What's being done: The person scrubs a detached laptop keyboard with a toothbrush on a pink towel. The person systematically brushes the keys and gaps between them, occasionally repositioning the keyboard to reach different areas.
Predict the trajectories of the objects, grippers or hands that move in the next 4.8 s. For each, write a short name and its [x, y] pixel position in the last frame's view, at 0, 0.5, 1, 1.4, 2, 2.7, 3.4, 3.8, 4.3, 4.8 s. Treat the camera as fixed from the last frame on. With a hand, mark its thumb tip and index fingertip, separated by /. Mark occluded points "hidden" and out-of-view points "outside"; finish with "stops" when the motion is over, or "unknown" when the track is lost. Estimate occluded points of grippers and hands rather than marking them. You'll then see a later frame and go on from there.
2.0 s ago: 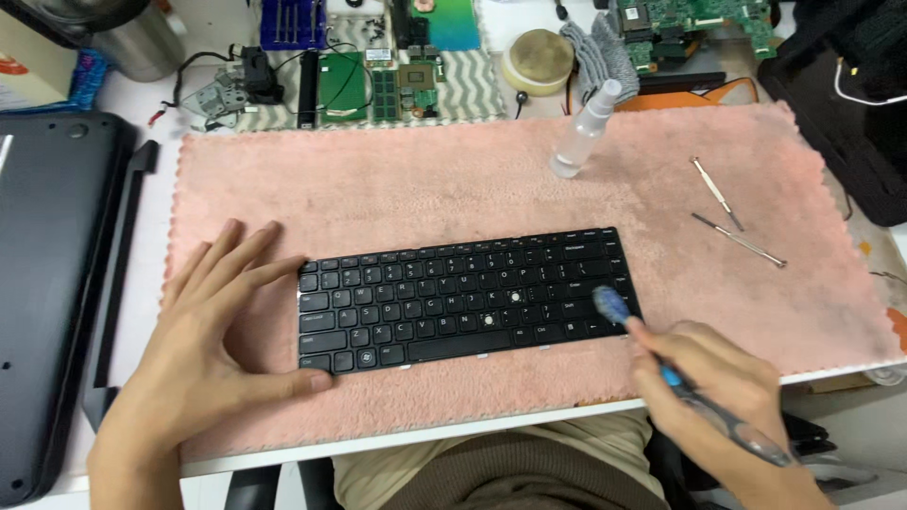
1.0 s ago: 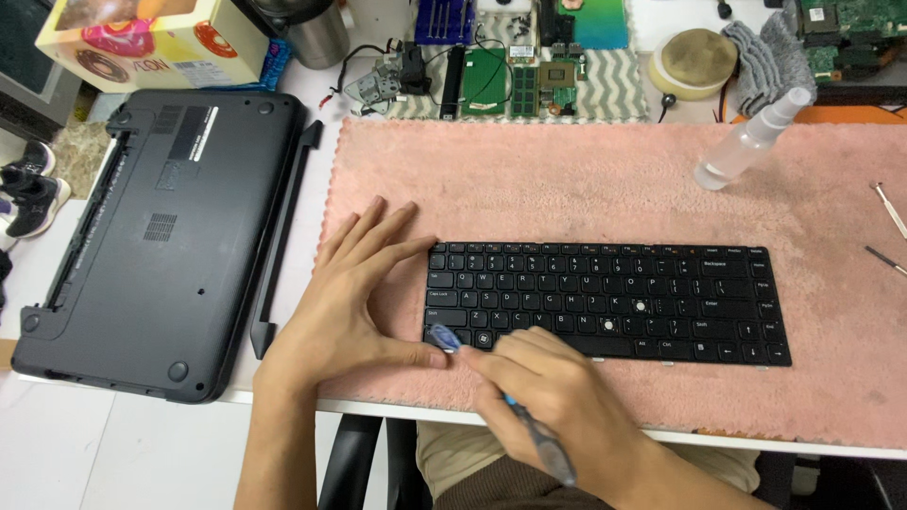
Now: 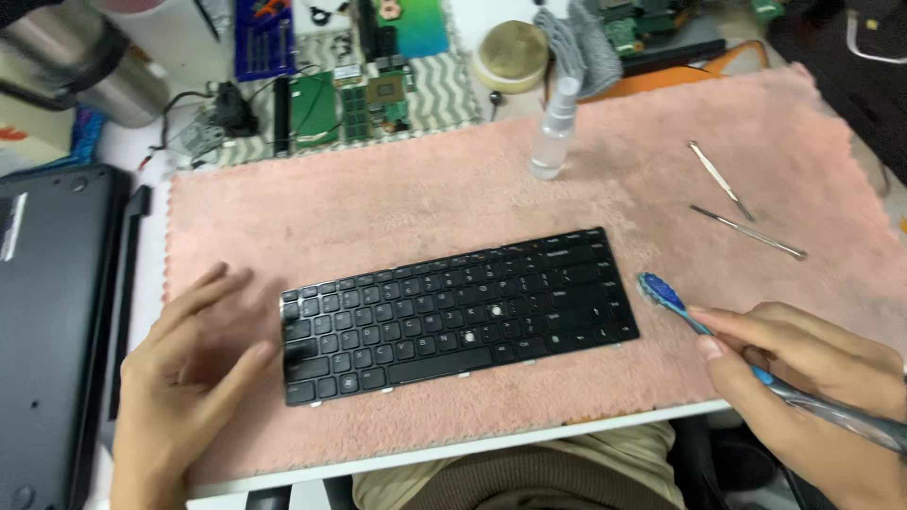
blue and gray toothbrush: [772, 382] [501, 320] [350, 294] [352, 293] [351, 324] [351, 338] [337, 364] [345, 356] [357, 359] [372, 368]
left hand: [267, 349]/[260, 314] [260, 400]/[227, 316] [281, 413]/[205, 289] [274, 409]/[217, 294] [278, 414]/[220, 295] [279, 414]/[223, 298] [272, 416]/[224, 302] [271, 422]/[227, 298] [275, 417]/[233, 298] [277, 416]/[238, 296]
right hand: [708, 338]/[682, 311] [448, 322]/[429, 312] [309, 308]/[295, 305] [317, 313]/[293, 309] [316, 337]/[289, 329] [316, 349]/[291, 345] [305, 385]/[280, 379] [307, 381]/[282, 375] [322, 385]/[295, 378] [333, 381]/[311, 377]

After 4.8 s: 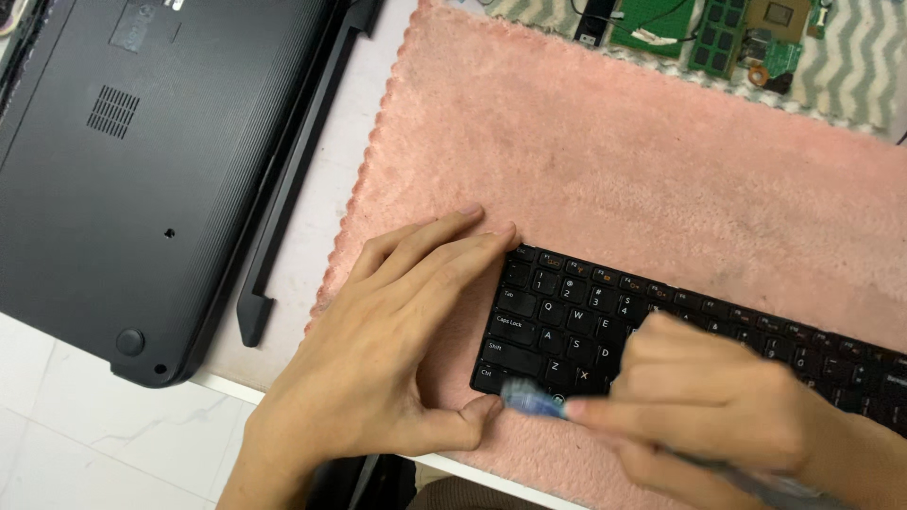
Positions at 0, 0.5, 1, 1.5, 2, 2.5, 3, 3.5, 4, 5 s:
blue and gray toothbrush: [692, 458] [723, 419] [698, 365] [712, 324] [722, 361] [713, 403] [706, 419] [700, 452] [703, 456] [730, 433]
left hand: [488, 408]/[509, 237] [490, 407]/[517, 235] [488, 408]/[516, 235] [486, 410]/[515, 237] [485, 411]/[515, 236] [489, 407]/[515, 239] [492, 405]/[518, 239] [495, 404]/[523, 247] stops
right hand: [593, 418]/[567, 398] [613, 377]/[579, 348] [603, 324]/[577, 294] [602, 308]/[583, 283] [615, 346]/[595, 316] [610, 358]/[589, 345] [609, 389]/[584, 363] [615, 411]/[584, 396] [634, 433]/[586, 423] [638, 379]/[688, 409]

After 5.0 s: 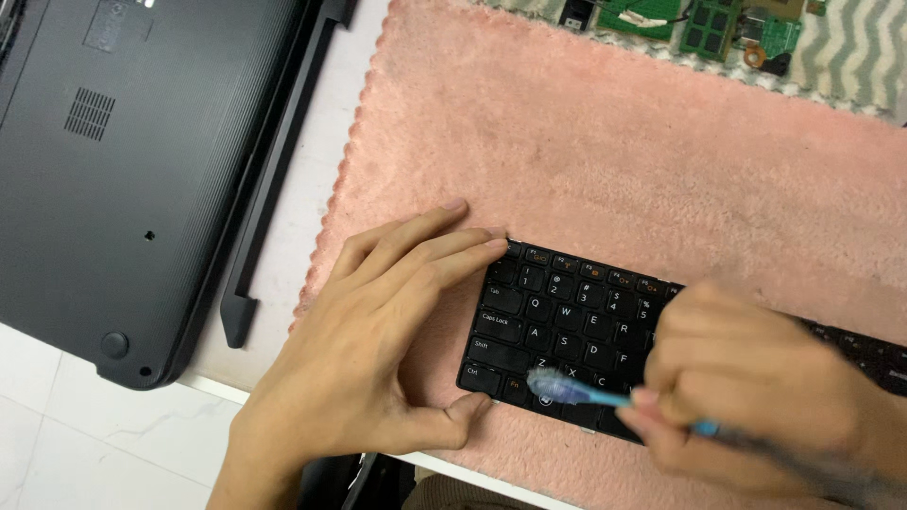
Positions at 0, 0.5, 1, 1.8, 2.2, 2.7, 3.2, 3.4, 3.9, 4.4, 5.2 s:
blue and gray toothbrush: [720, 433] [728, 404] [749, 363] [785, 352] [759, 447] [766, 470] [778, 472] [804, 424] [814, 383] [812, 358] [864, 380]
black laptop keyboard: [692, 368] [695, 375] [708, 381] [717, 389] [715, 380] [717, 383] [720, 381] [719, 382] [720, 385] [718, 384] [746, 399]
left hand: [475, 403]/[505, 249] [473, 408]/[505, 249] [476, 402]/[508, 253] [481, 408]/[515, 259] [482, 405]/[518, 257] [481, 403]/[517, 257] [482, 402]/[516, 254] [482, 402]/[516, 255] [483, 405]/[518, 261] [482, 407]/[515, 262] [576, 447]/[584, 264]
right hand: [627, 377]/[678, 408] [623, 359]/[680, 381] [637, 323]/[697, 349] [665, 329]/[735, 360] [651, 389]/[715, 418] [659, 409]/[730, 440] [681, 419]/[760, 447] [686, 393]/[763, 428] [698, 352]/[754, 394] [688, 353]/[732, 364] [733, 337]/[722, 308]

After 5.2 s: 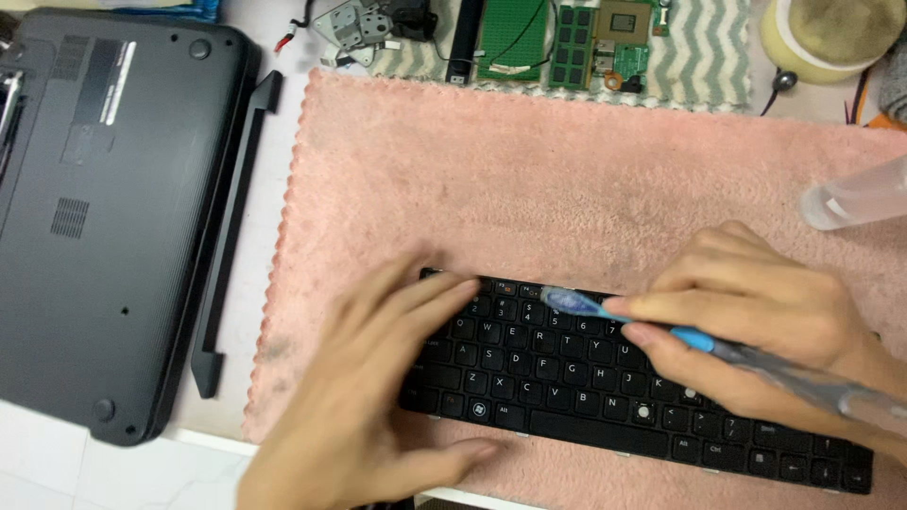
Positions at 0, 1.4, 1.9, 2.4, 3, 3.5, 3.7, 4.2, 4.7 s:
blue and gray toothbrush: [726, 350] [706, 466] [730, 447] [759, 406] [770, 332] [770, 368] [777, 361] [777, 414] [768, 463]
black laptop keyboard: [624, 381] [614, 370] [621, 371] [628, 371] [638, 385] [640, 381] [638, 380] [641, 378] [645, 377]
left hand: [495, 447]/[474, 284] [527, 457]/[508, 281] [529, 460]/[510, 280] [531, 448]/[515, 281] [536, 449]/[520, 279] stops
right hand: [624, 328]/[607, 304] [615, 435]/[584, 414] [636, 428]/[607, 409] [654, 393]/[632, 387] [653, 321]/[638, 309] [661, 341]/[646, 327] [664, 341]/[650, 326] [665, 390]/[649, 379] [658, 425]/[651, 420]

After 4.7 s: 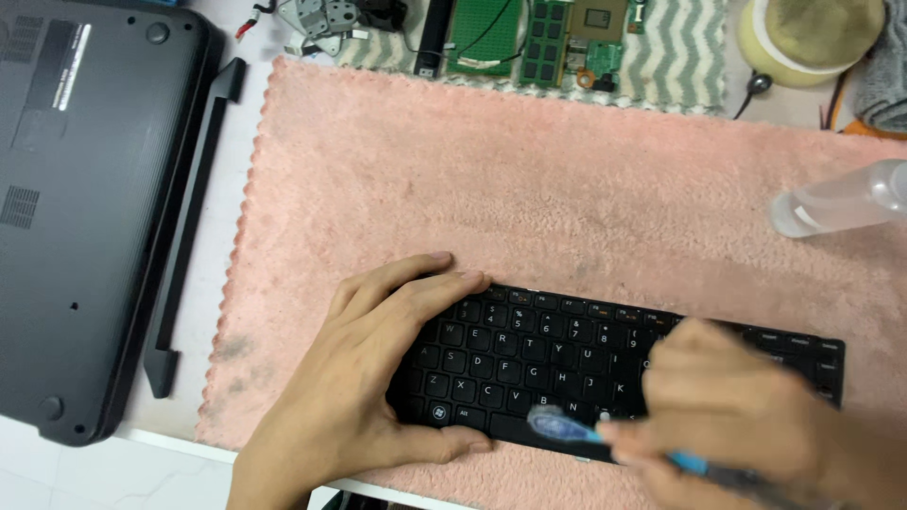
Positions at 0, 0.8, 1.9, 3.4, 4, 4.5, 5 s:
blue and gray toothbrush: [717, 472] [745, 439] [752, 380] [809, 396] [800, 479] [801, 497] [840, 423]
right hand: [614, 431]/[606, 426] [649, 422]/[643, 415] [657, 355]/[643, 331] [702, 375]/[677, 353] [695, 445]/[668, 425] [703, 456]/[687, 446] [738, 421]/[702, 389]

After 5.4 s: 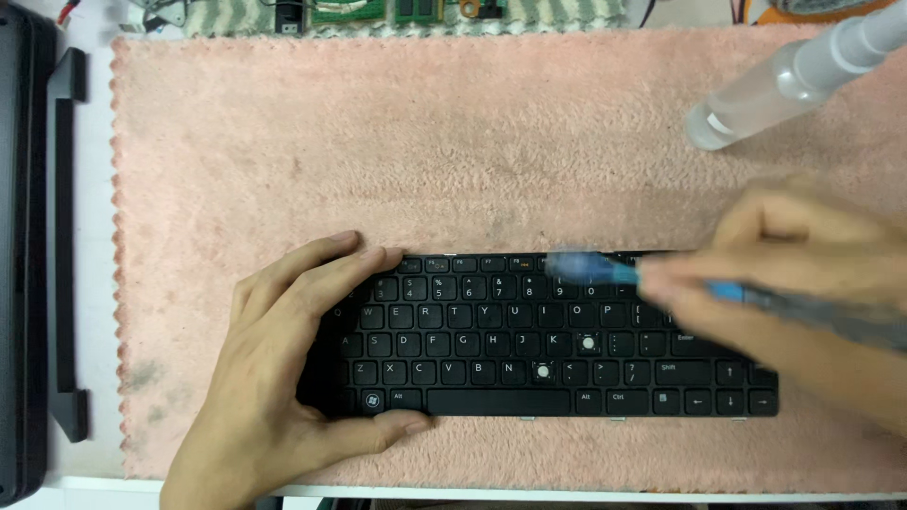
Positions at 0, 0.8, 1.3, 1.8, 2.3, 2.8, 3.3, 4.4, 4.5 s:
blue and gray toothbrush: [754, 296] [788, 329] [800, 365] [804, 427] [822, 431] [826, 376] [836, 302] [860, 375] [868, 346]
right hand: [661, 302]/[635, 283] [687, 318]/[663, 307] [680, 375]/[663, 363] [683, 398]/[668, 403] [713, 402]/[688, 409] [719, 358]/[696, 338] [720, 299]/[702, 278] [740, 371]/[713, 353] [741, 341]/[716, 333]

